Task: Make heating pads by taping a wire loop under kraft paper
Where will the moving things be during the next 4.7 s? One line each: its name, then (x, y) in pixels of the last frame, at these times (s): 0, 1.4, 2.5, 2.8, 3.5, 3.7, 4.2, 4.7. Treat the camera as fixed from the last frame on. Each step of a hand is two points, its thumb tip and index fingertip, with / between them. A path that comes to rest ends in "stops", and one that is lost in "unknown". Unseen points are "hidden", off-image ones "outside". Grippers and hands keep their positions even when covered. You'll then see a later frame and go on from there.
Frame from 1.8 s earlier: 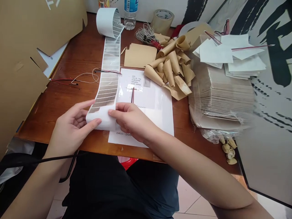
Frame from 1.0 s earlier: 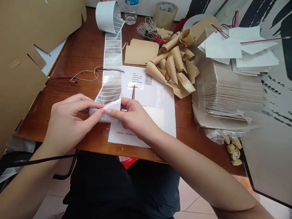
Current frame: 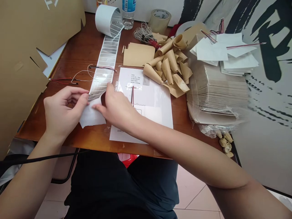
small silver foil sticker: (89, 100) (132, 108) (130, 113) (130, 113) (131, 112) stops
left hand: (87, 96)/(88, 94) (127, 110)/(130, 113) (127, 115)/(125, 118) (125, 114)/(130, 116) (126, 114)/(130, 117) (126, 116)/(129, 118) (125, 116)/(132, 115) (124, 115)/(132, 115)
right hand: (93, 103)/(102, 94) (131, 103)/(135, 108) (131, 110)/(133, 114) (132, 110)/(134, 115) (130, 105)/(139, 102) (136, 91)/(145, 95) (147, 85)/(152, 90) (146, 88)/(149, 92)

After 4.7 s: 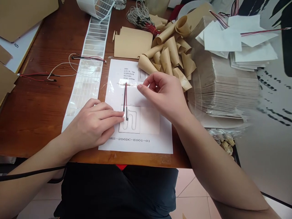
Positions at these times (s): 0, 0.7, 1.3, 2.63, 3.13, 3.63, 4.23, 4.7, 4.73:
left hand: (114, 121)/(124, 120) (113, 126)/(125, 120) (114, 127)/(124, 122) (110, 133)/(123, 121) (111, 124)/(123, 120) (112, 124)/(123, 122) (118, 115)/(125, 116) (125, 120)/(133, 119) (125, 120)/(133, 119)
right hand: (140, 86)/(144, 92) (135, 118)/(129, 125) (135, 117)/(130, 123) (135, 116)/(126, 121) (135, 117)/(127, 123) unknown

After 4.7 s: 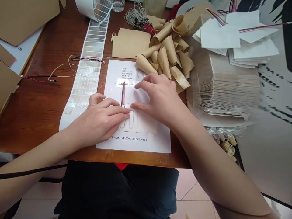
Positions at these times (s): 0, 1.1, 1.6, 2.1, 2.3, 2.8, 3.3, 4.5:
white heating pad with red and black leads: (138, 120) (138, 120) (138, 120) (136, 119) (128, 118) (126, 118) (126, 118) (123, 120)
left hand: (121, 119)/(130, 118) (118, 111)/(124, 108) (123, 101)/(125, 98) (123, 92)/(123, 95) (127, 96)/(125, 101) (124, 105)/(124, 107) (123, 104)/(124, 106) (118, 105)/(124, 106)
right hand: (133, 101)/(134, 91) (138, 90)/(137, 93) (140, 94)/(150, 106) (138, 86)/(138, 97) (134, 95)/(132, 95) (131, 104)/(130, 100) (128, 110)/(129, 105) (118, 128)/(117, 115)

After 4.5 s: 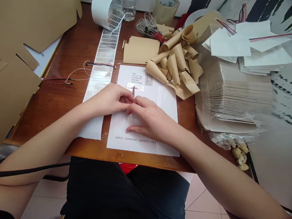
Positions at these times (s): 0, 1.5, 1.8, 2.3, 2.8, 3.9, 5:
white heating pad with red and black leads: (133, 121) (137, 122) (137, 122) (138, 121) (137, 120) (136, 121) (138, 124)
left hand: (129, 106)/(134, 108) (138, 120)/(138, 122) (139, 116)/(143, 119) (139, 125)/(142, 126) (121, 132)/(135, 128) (131, 118)/(131, 115) (146, 128)/(149, 124)
right hand: (128, 129)/(127, 116) (144, 111)/(156, 104) (147, 104)/(158, 102) (144, 105)/(155, 102) (139, 110)/(154, 105) (131, 111)/(144, 95) (142, 99)/(148, 90)

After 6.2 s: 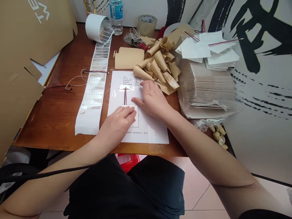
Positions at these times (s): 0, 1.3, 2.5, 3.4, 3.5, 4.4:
left hand: (133, 118)/(135, 113) (130, 88)/(133, 82) (132, 107)/(132, 89) (131, 108)/(131, 107) (131, 109)/(131, 108) (135, 110)/(130, 111)
right hand: (133, 99)/(139, 86) (141, 89)/(138, 86) (135, 102)/(137, 107) (135, 107)/(141, 109) (134, 107)/(141, 109) (131, 113)/(140, 113)

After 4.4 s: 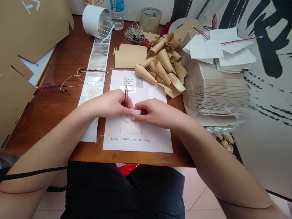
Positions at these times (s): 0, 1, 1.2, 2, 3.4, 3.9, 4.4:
white heating pad with red and black leads: (130, 122) (131, 122) (133, 117) (134, 97) outside (239, 46) (256, 33)
left hand: (136, 115)/(130, 117) (133, 123)/(127, 121) (134, 120)/(125, 118) (136, 96)/(133, 95) (121, 72)/(121, 78) (112, 65)/(112, 71) unknown
right hand: (132, 118)/(141, 119) (134, 120)/(148, 116) (134, 114)/(144, 113) (134, 97)/(135, 91) (282, 45)/(290, 44) (242, 54)/(261, 39) (141, 66)/(164, 87)

